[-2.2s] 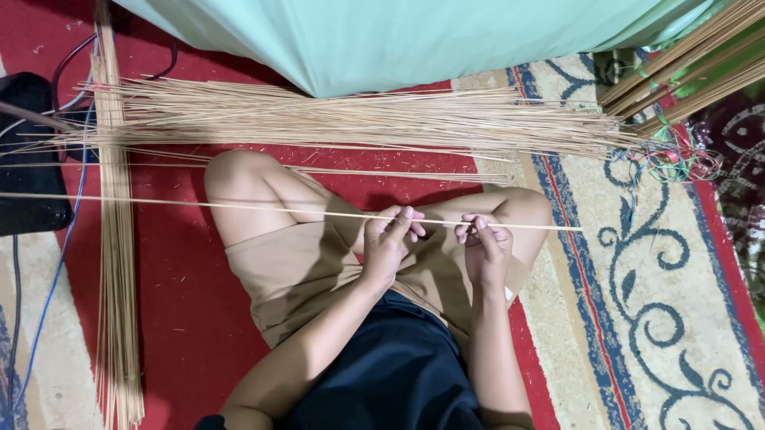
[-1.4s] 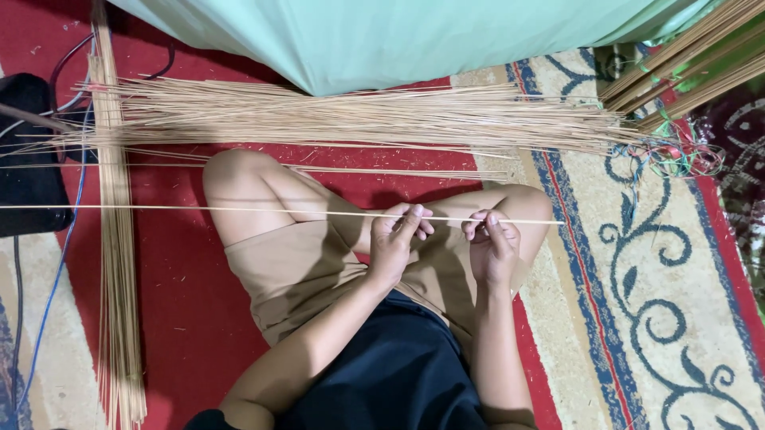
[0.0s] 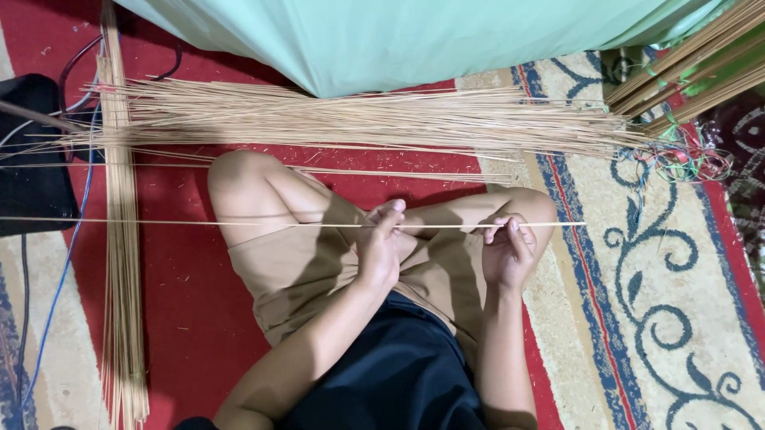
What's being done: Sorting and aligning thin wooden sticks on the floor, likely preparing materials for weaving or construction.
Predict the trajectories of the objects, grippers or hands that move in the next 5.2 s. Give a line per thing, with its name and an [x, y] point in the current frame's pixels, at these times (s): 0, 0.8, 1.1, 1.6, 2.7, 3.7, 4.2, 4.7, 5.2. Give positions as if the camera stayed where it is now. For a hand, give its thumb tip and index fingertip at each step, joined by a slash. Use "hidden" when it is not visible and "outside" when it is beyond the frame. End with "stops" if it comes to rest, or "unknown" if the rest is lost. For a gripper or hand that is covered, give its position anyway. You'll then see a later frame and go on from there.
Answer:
thin wooden stick: [292, 225] [282, 210] [280, 216] [281, 219] [306, 196] [327, 178] [326, 166] [323, 162] [296, 138]
left hand: [402, 204]/[399, 203] [424, 210]/[428, 215] [435, 217]/[439, 215] [436, 213]/[439, 215] [402, 192]/[409, 192] [379, 171]/[386, 171] [367, 159]/[375, 160] [370, 156]/[378, 157] [364, 137]/[373, 142]
right hand: [515, 221]/[498, 220] [486, 223]/[470, 221] [505, 223]/[487, 219] [507, 222]/[491, 220] [486, 208]/[465, 212] [501, 186]/[525, 151] [520, 184]/[517, 179] [581, 179]/[601, 172] [465, 156]/[464, 153]

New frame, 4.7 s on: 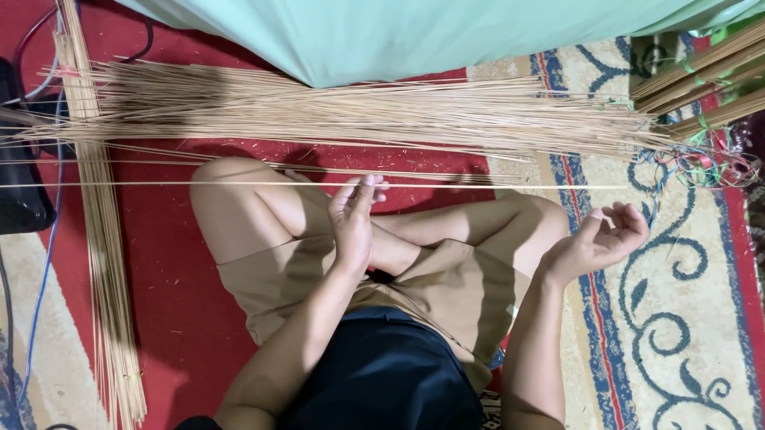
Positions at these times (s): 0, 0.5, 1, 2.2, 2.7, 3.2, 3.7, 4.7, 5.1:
thin wooden stick: [316, 184] [286, 151] [284, 166] [291, 158] [289, 191] [301, 162] [299, 150] hidden hidden
left hand: [369, 178]/[378, 178] [362, 152]/[373, 155] [447, 204]/[433, 179] [295, 187]/[271, 173] [428, 212]/[428, 213] [336, 193]/[312, 166] [315, 190]/[288, 174] [358, 174]/[366, 158] [363, 176]/[369, 162]
right hand: [603, 212]/[627, 210] [474, 172]/[473, 169] [464, 190]/[468, 185] [505, 212]/[507, 211] [494, 219]/[496, 217] [512, 213]/[514, 212] [500, 195]/[502, 192] [462, 174]/[462, 171] [460, 185]/[464, 170]

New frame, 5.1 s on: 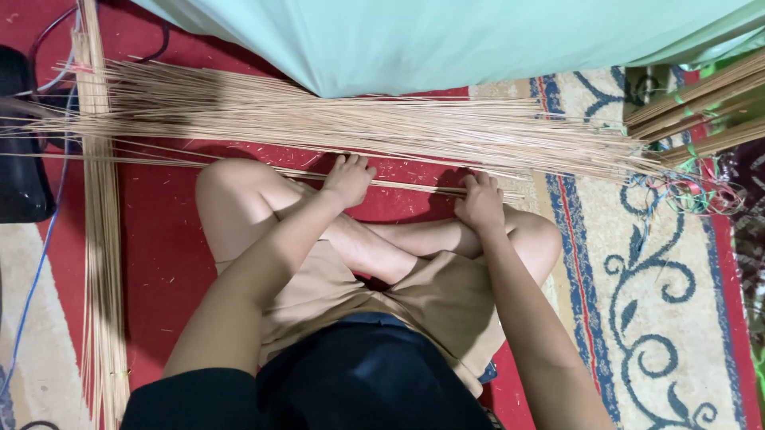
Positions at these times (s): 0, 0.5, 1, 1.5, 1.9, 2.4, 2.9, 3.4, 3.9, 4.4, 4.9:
left hand: [364, 187]/[371, 174] [360, 182]/[370, 172] [363, 187]/[367, 174] [364, 191]/[366, 177] [382, 183]/[365, 180] [385, 186]/[367, 183] [385, 190]/[373, 179] [382, 186]/[372, 179] [385, 187]/[376, 181] [385, 190]/[385, 178] [373, 190]/[376, 186]
right hand: [459, 201]/[463, 187] [458, 192]/[459, 185] [463, 192]/[461, 189] [461, 193]/[458, 187] [506, 170]/[505, 166] [553, 161]/[527, 160] [528, 177]/[531, 161] [546, 159]/[509, 153] [514, 169]/[515, 166] [444, 195]/[445, 194] [438, 194]/[437, 194]

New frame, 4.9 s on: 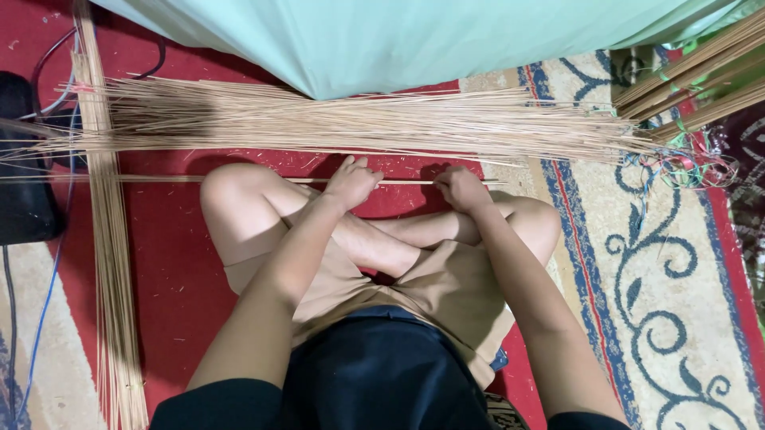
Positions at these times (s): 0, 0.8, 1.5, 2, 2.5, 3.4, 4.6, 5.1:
thin wooden stick: hidden hidden hidden hidden hidden hidden [285, 147] [288, 178]
left hand: [373, 187]/[376, 182] [371, 186]/[376, 172] [351, 156]/[359, 149] [354, 152]/[358, 150] [353, 153]/[356, 151] [352, 150]/[356, 147] [348, 151]/[344, 134] [350, 185]/[346, 179]
right hand: [437, 185]/[436, 186] [444, 188]/[441, 176] [451, 165]/[453, 156] [451, 161]/[453, 158] [449, 161]/[453, 158] [452, 161]/[454, 157] [492, 156]/[497, 148] [528, 193]/[538, 188]

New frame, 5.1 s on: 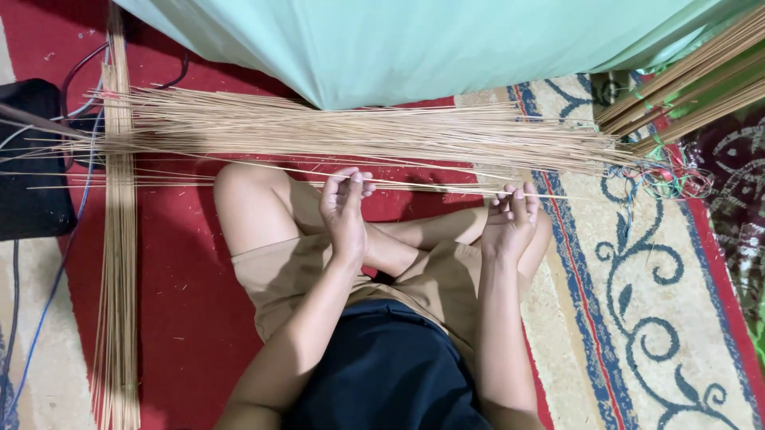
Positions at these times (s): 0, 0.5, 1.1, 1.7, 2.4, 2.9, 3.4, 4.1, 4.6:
thin wooden stick: [299, 171] [290, 203] [295, 212] [299, 221] [290, 210] [290, 214] [316, 219] [337, 219] [383, 218]
left hand: [356, 175]/[353, 170] [415, 208]/[416, 202] [432, 218]/[430, 213] [421, 215]/[424, 221] [427, 218]/[432, 217] [429, 218]/[434, 226] [424, 216]/[430, 220] [433, 219]/[438, 224] [425, 213]/[431, 218]
right hand: [519, 191]/[528, 187] [481, 215]/[469, 209] [492, 222]/[481, 216] [484, 224]/[473, 223] [484, 224]/[469, 221] [477, 225]/[462, 224] [516, 224]/[504, 223] [485, 226]/[470, 226] [487, 225]/[472, 222]

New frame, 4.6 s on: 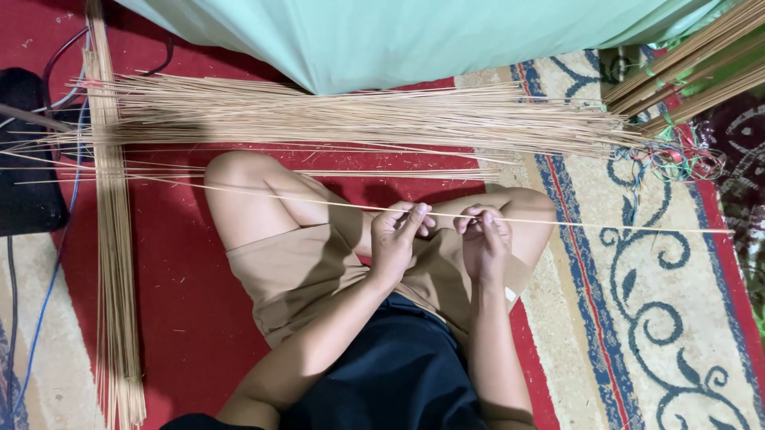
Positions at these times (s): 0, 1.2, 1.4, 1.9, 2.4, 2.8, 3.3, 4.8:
thin wooden stick: [380, 209] [395, 211] [395, 211] [426, 216] [447, 213] [422, 213] [376, 213] [332, 203]
left hand: [424, 204]/[430, 208] [416, 206]/[424, 205] [407, 203]/[421, 204] [413, 205]/[429, 206] [405, 202]/[421, 201] [415, 203]/[426, 207] [435, 212]/[443, 214] [407, 206]/[415, 213]
right hand: [489, 214]/[473, 211] [510, 212]/[495, 215] [509, 212]/[492, 215] [485, 214]/[470, 215] [512, 216]/[496, 215] [483, 214]/[466, 213] [488, 218]/[472, 216] [484, 214]/[472, 217]

